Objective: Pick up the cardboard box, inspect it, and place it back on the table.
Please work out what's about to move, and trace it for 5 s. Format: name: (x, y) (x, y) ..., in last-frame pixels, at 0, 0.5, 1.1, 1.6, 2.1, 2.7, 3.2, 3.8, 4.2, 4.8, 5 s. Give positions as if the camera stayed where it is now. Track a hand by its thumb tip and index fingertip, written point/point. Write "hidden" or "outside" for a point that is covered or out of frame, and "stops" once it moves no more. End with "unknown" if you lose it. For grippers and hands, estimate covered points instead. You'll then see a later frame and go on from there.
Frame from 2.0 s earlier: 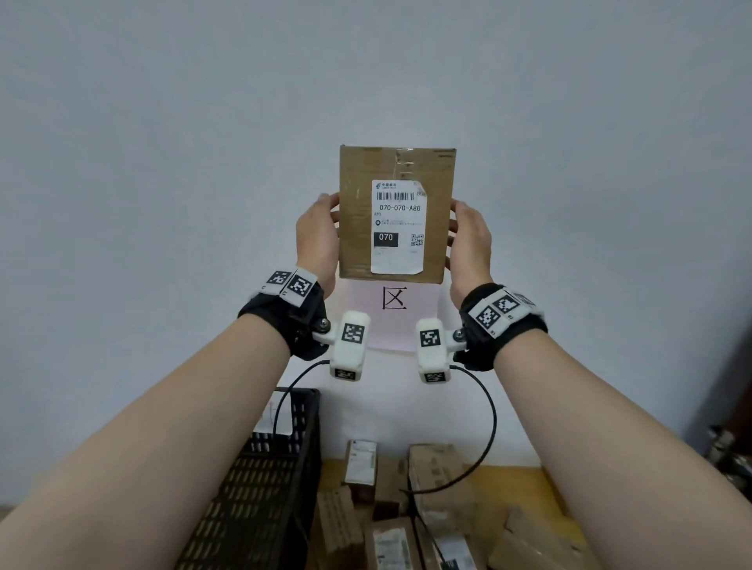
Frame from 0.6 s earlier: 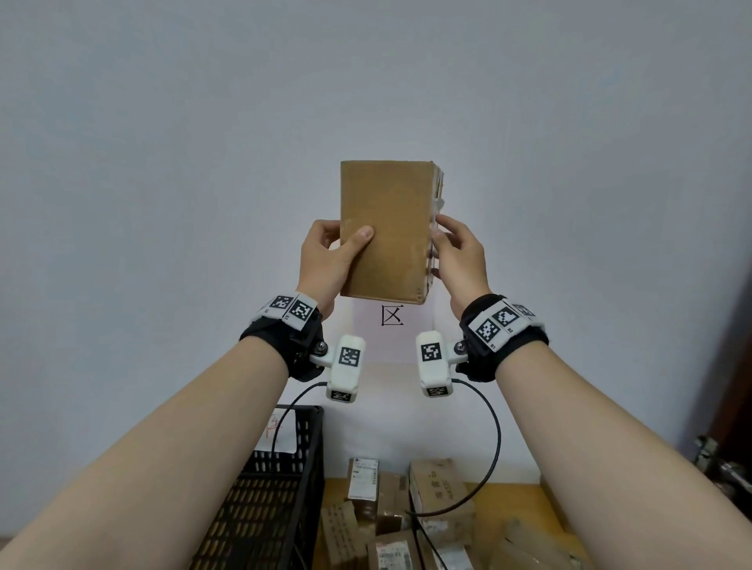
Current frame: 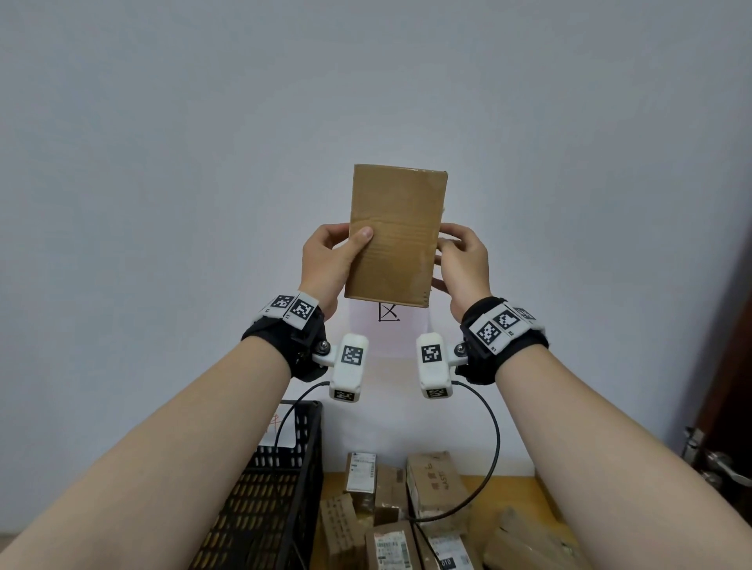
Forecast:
stained cardboard box with 070 label: (396, 235) (396, 230) (401, 242) (408, 242) (395, 241) (410, 244) (402, 254) (390, 237) (393, 237) (386, 234) (388, 229)
left hand: (366, 226)/(357, 230) (365, 221)/(325, 222) (365, 233)/(354, 231) (355, 215)/(345, 224) (356, 219)/(355, 222) (350, 216)/(365, 225) (333, 213)/(362, 220) (328, 216)/(353, 220) (331, 220)/(355, 222) (352, 243)/(364, 235) (342, 270)/(349, 232)
right hand: (440, 237)/(435, 227) (428, 232)/(441, 231) (450, 240)/(431, 227) (444, 230)/(458, 231) (441, 230)/(432, 220) (450, 240)/(435, 236) (458, 231)/(430, 235) (449, 227)/(424, 229) (443, 236)/(426, 232) (427, 246)/(420, 230) (430, 260)/(437, 215)

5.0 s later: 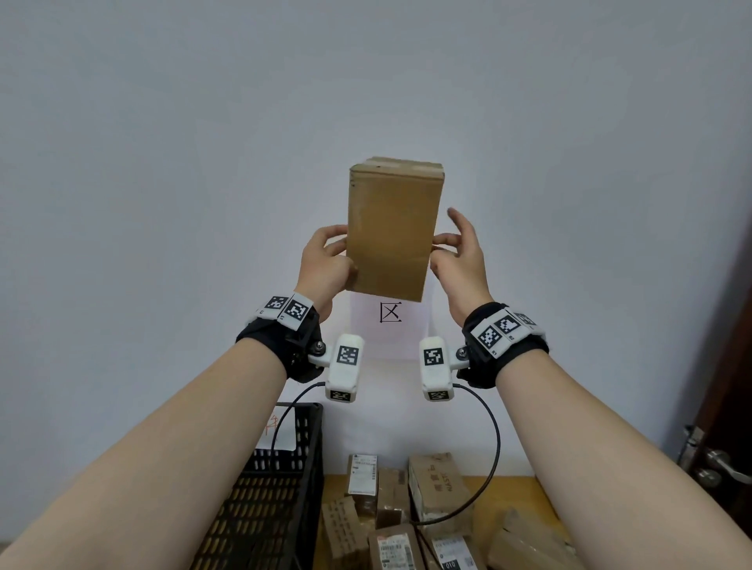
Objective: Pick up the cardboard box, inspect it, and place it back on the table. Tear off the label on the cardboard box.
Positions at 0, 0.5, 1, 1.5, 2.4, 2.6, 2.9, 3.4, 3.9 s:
stained cardboard box with 070 label: (394, 229) (381, 233) (386, 243) (406, 261) (427, 433) (431, 456) (435, 447) (431, 452) (403, 441)
left hand: (348, 271)/(354, 233) (339, 227)/(360, 231) (340, 217)/(365, 237) (365, 241)/(373, 243) (410, 420)/(395, 411) (413, 441)/(401, 431) (416, 438)/(402, 431) (416, 439)/(399, 456) (375, 430)/(379, 456)
right hand: (437, 261)/(443, 216) (437, 237)/(426, 237) (437, 240)/(429, 245) (452, 247)/(430, 261) (459, 446)/(455, 453) (461, 468)/(460, 479) (445, 398)/(431, 414) (431, 433)/(436, 452) (412, 419)/(402, 420)

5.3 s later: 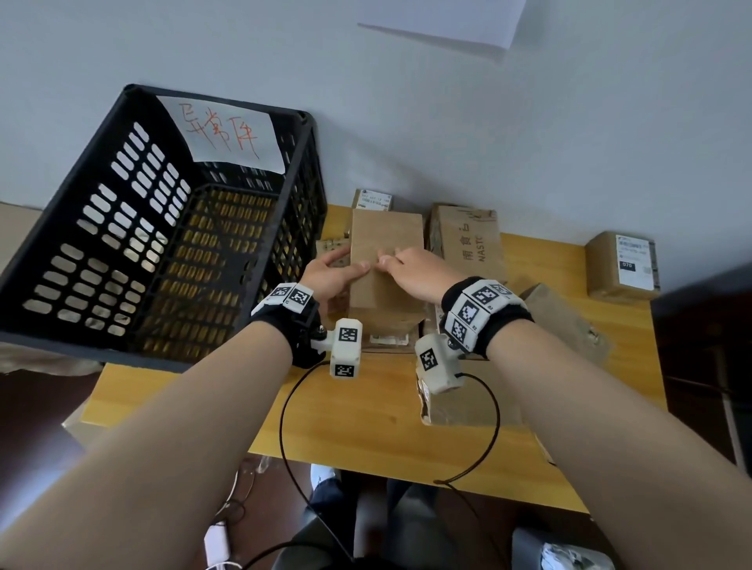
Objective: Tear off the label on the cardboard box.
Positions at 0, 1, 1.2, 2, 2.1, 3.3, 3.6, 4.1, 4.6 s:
stained cardboard box with 070 label: (387, 268) (369, 265) (384, 276) (380, 269) (380, 269) (390, 271) (389, 273) (389, 274) (403, 267)
left hand: (369, 266)/(350, 250) (350, 261)/(324, 260) (363, 275)/(340, 275) (365, 275)/(337, 265) (366, 275)/(337, 266) (371, 268)/(353, 261) (375, 269)/(354, 265) (370, 269)/(351, 267) (343, 242)/(357, 258)
right hand: (381, 259)/(381, 267) (413, 253)/(413, 272) (415, 252)/(421, 257) (374, 271)/(386, 291) (374, 272)/(375, 294) (405, 239)/(397, 256) (390, 261)/(387, 276) (387, 253)/(383, 280) (464, 223)/(454, 225)

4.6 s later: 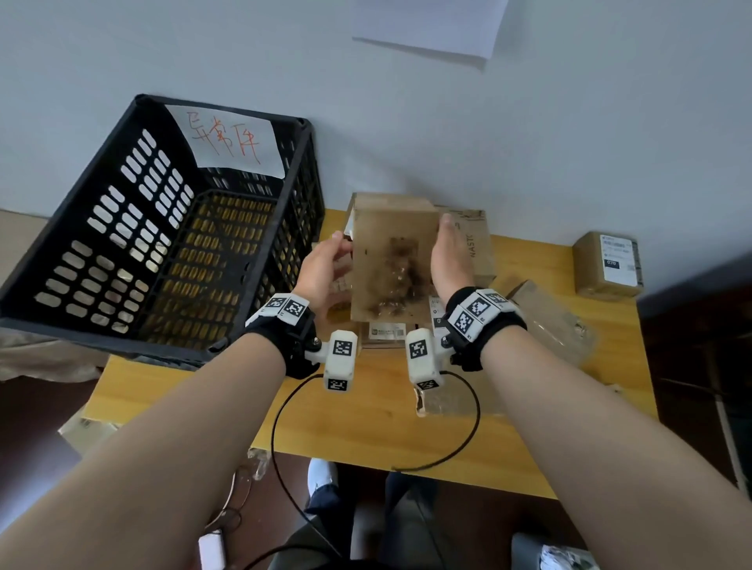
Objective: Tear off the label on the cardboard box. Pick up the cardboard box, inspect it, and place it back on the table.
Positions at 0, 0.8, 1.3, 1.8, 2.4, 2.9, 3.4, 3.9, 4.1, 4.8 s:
stained cardboard box with 070 label: (396, 259) (388, 264) (384, 263) (389, 241) (389, 261) (392, 264) (390, 259) (383, 195) (377, 99) outside
left hand: (340, 235)/(354, 251) (367, 261)/(361, 259) (362, 257)/(343, 251) (320, 202)/(354, 220) (363, 229)/(355, 241) (373, 262)/(360, 256) (370, 264)/(355, 254) (335, 167)/(347, 175) (316, 91)/(288, 88) outside
right hand: (452, 215)/(444, 220) (389, 242)/(390, 262) (404, 215)/(385, 235) (470, 202)/(425, 219) (446, 233)/(427, 249) (397, 233)/(401, 264) (428, 209)/(409, 221) (460, 141)/(422, 182) (445, 37)/(419, 87) outside

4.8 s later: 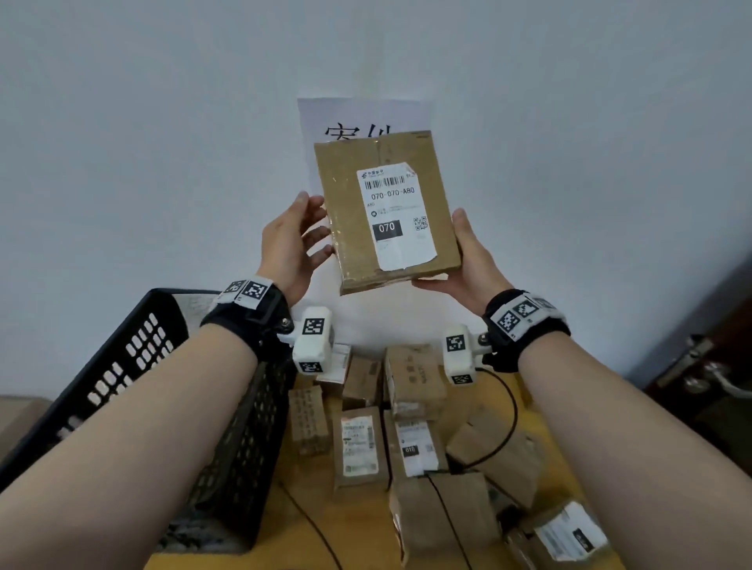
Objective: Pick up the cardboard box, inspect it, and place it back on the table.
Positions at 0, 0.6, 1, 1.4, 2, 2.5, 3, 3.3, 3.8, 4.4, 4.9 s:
stained cardboard box with 070 label: (387, 212) (496, 283) (500, 332) (497, 362) (502, 380) stops
torn cardboard box with 4977 label: (498, 455) (498, 455) (498, 455) (498, 455) (498, 455) (498, 455) (523, 416) (500, 349) (382, 211) (362, 45) (390, 87)
left hand: (311, 199)/(327, 208) (467, 266)/(462, 281) (475, 316)/(486, 335) (484, 345)/(480, 354) (489, 378)/(484, 371) (475, 407)/(478, 412) (492, 383)/(490, 391) (474, 314)/(464, 322) (352, 129)/(356, 162) (272, 65)/(296, 63) (292, 45)/(296, 68)
right hand: (454, 212)/(418, 226) (560, 287)/(535, 292) (553, 332)/(540, 335) (540, 360)/(538, 361) (540, 383)/(535, 371) (543, 422)/(551, 441) (542, 382)/(549, 397) (519, 310)/(528, 328) (449, 176)/(444, 191) (468, 105)/(456, 99) (452, 129)/(452, 137)

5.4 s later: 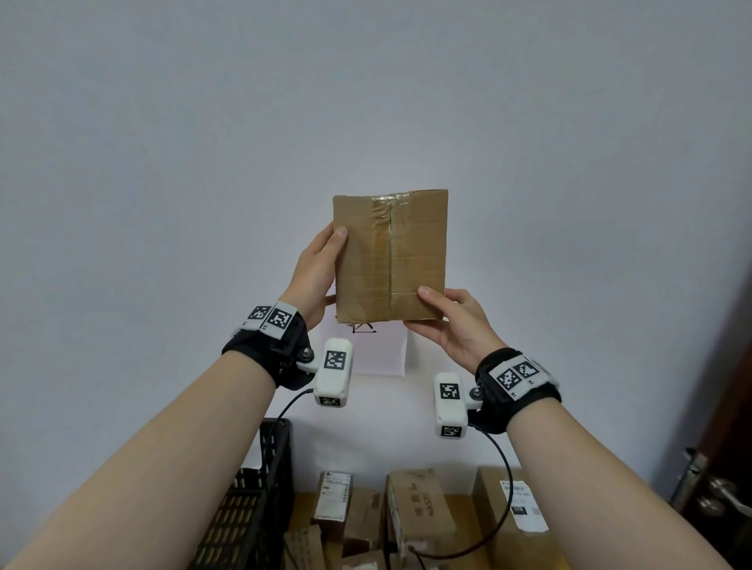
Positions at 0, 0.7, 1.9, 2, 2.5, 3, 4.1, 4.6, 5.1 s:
torn cardboard box with 4977 label: (390, 256) (402, 255) (413, 248) (417, 249) (413, 236) (432, 240) (437, 233) (434, 234) (431, 254)
left hand: (343, 227)/(354, 221) (366, 242)/(373, 249) (361, 236)/(374, 239) (372, 235)/(365, 240) (368, 238)/(360, 234) (377, 232)/(374, 229) (396, 235)/(392, 230) (380, 233)/(386, 233) (357, 219)/(382, 227)
right hand: (418, 292)/(432, 292) (451, 273)/(451, 266) (431, 252)/(446, 236) (437, 253)/(453, 238) (468, 244)/(458, 232) (477, 235)/(466, 231) (479, 237)/(461, 229) (469, 241)/(449, 239) (469, 227)/(447, 245)

